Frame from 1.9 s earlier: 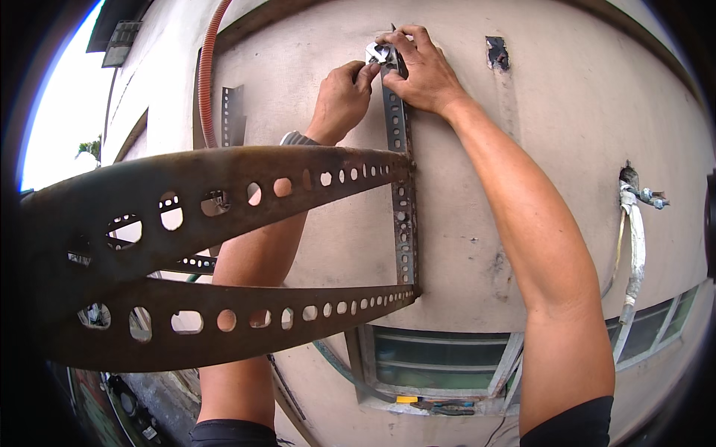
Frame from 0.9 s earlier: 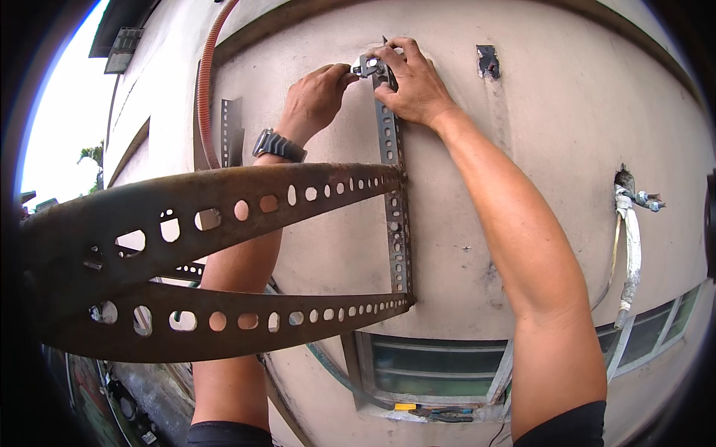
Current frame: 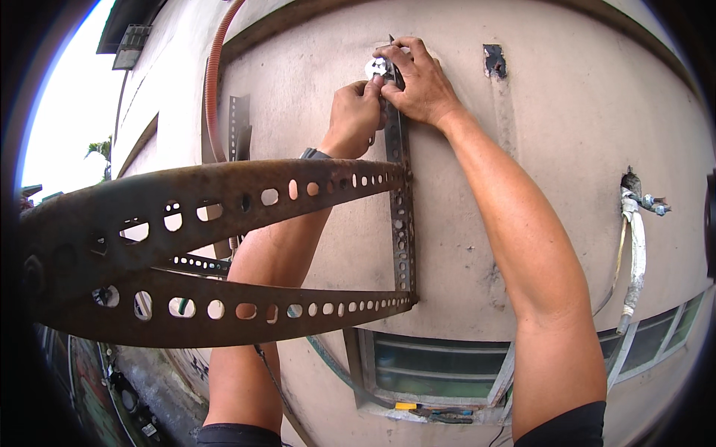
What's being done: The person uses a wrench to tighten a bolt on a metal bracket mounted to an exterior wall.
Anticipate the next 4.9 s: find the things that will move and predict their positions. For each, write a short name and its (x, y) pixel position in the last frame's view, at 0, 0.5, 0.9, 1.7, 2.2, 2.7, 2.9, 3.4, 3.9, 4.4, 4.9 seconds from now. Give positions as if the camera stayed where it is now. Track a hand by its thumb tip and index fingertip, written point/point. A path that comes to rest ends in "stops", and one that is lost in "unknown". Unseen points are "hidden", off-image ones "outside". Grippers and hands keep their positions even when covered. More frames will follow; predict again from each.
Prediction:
silver adjustable wrench: (376, 77) (343, 69) (374, 76) (361, 65) (362, 72) (377, 74) (369, 79) (372, 75) (359, 61) (370, 72) (377, 71)
left hand: (380, 79)/(385, 94) (346, 77)/(344, 81) (379, 80)/(385, 94) (353, 69)/(351, 64) (358, 78)/(360, 90) (380, 77)/(383, 92) (376, 81)/(378, 96) (376, 77)/(376, 88) (353, 64)/(350, 61) (375, 77)/(379, 88) (370, 78)/(369, 81)

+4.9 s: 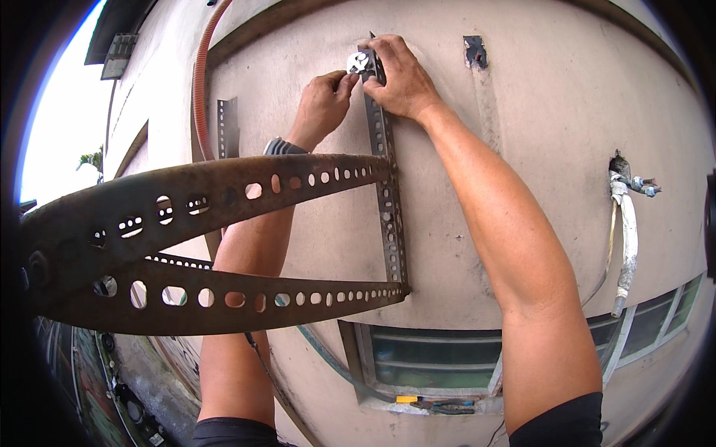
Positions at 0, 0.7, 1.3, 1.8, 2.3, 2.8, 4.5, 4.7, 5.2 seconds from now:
silver adjustable wrench: (355, 69) (330, 64) (352, 71) (347, 60) (325, 62) (349, 94) (362, 313) (368, 316) (356, 293)
rusty triangular slotted metal bracket: (262, 201) (262, 201) (262, 201) (262, 201) (262, 201) (262, 201) (278, 221) (288, 236) (310, 207)
left hand: (348, 76)/(347, 80) (321, 66)/(315, 68) (355, 75)/(357, 90) (331, 66)/(324, 68) (324, 68)/(327, 84) (351, 75)/(362, 87) (341, 291)/(349, 268) (346, 291)/(347, 267) (349, 288)/(360, 270)

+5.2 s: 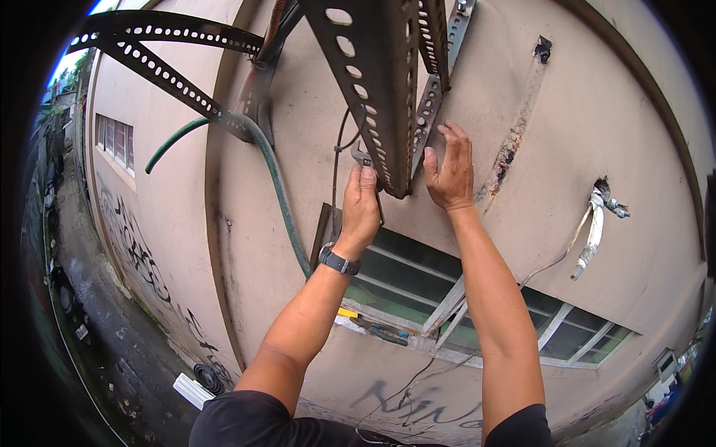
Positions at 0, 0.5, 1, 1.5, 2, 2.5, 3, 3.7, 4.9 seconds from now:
silver adjustable wrench: (368, 177) (379, 166) (423, 61) (473, 15) (474, 11) (467, 6) (474, 15) (464, 6) (468, 8)
rusty triangular slotted metal bracket: (392, 78) (490, 57) (510, 82) (510, 81) (510, 80) (519, 83) (512, 80) (516, 80) (520, 85)
left hand: (369, 168)/(377, 160) (381, 170)/(387, 171) (415, 67)/(418, 74) (474, 17)/(471, 26) (471, 12)/(467, 20) (461, 5)/(453, 6) (472, 19)/(472, 32) (461, 4)/(449, 8) (465, 13)/(452, 12)
right hand: (428, 149)/(442, 127) (443, 84)/(459, 72) (457, 87)/(462, 77) (455, 88)/(464, 77) (455, 87)/(463, 76) (459, 89)/(467, 74) (453, 89)/(461, 75) (452, 90)/(462, 72) (457, 92)/(467, 73)

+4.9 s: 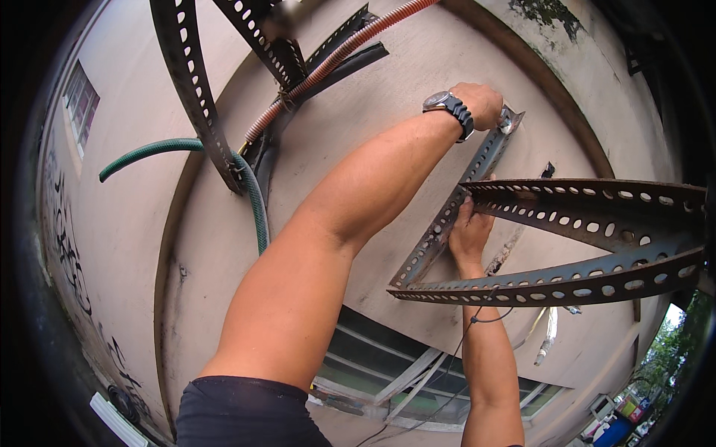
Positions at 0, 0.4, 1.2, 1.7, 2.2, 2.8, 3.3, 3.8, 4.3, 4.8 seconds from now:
left hand: (501, 122)/(485, 113) (501, 114)/(483, 109) (496, 115)/(481, 110) (499, 131)/(488, 137) (504, 129)/(492, 132) (500, 113)/(484, 107) (494, 132)/(486, 140) (506, 132)/(495, 134) (500, 115)/(487, 109) (496, 132)/(482, 134)

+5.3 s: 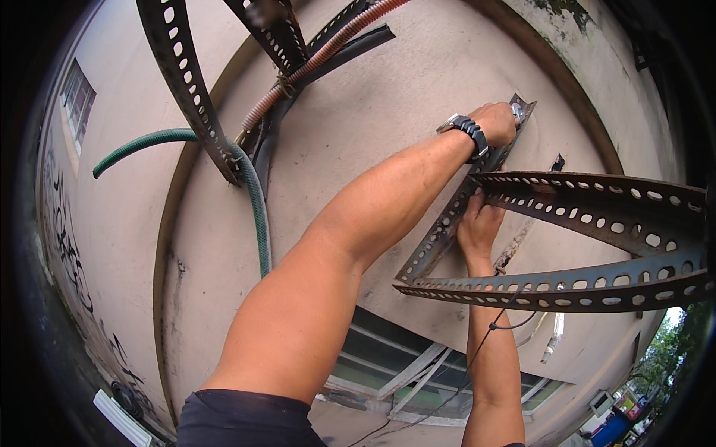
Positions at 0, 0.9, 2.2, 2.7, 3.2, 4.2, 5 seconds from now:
silver adjustable wrench: (516, 113) (512, 111) (445, 216) (492, 251) (575, 116) (502, 77) (525, 74)
left hand: (516, 122)/(502, 122) (514, 122)/(499, 122) (455, 215)/(446, 215) (434, 264)/(443, 261) (470, 317)/(476, 287) (467, 321)/(473, 287) (467, 320)/(471, 284)
right hand: (476, 190)/(487, 172) (475, 187)/(476, 179) (462, 237)/(471, 219) (488, 265)/(494, 253) (567, 107)/(558, 106) (496, 83)/(505, 83) (509, 67)/(522, 85)

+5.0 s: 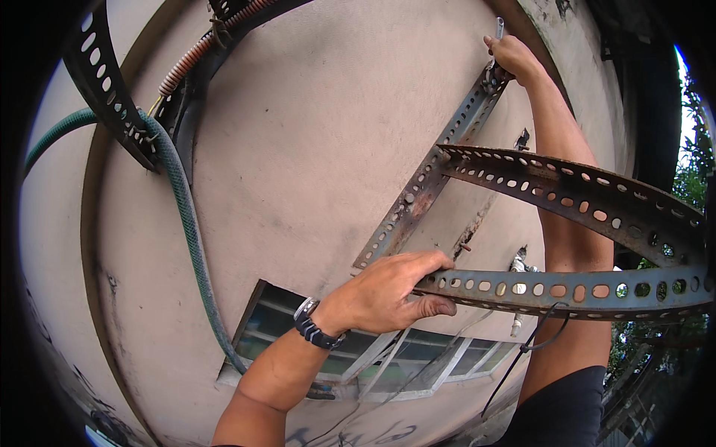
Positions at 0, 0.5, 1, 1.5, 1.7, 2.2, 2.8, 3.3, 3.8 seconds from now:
silver adjustable wrench: (499, 47) (505, 36) (467, 48) (466, 52) (473, 49) (465, 41) (482, 48) (462, 44) (459, 52)
right hand: (483, 39)/(492, 58) (499, 26)/(496, 35) (461, 52)/(473, 57) (461, 57)/(472, 59) (464, 52)/(476, 56) (460, 43)/(473, 57) (477, 46)/(481, 53) (458, 48)/(466, 53) (457, 58)/(467, 60)

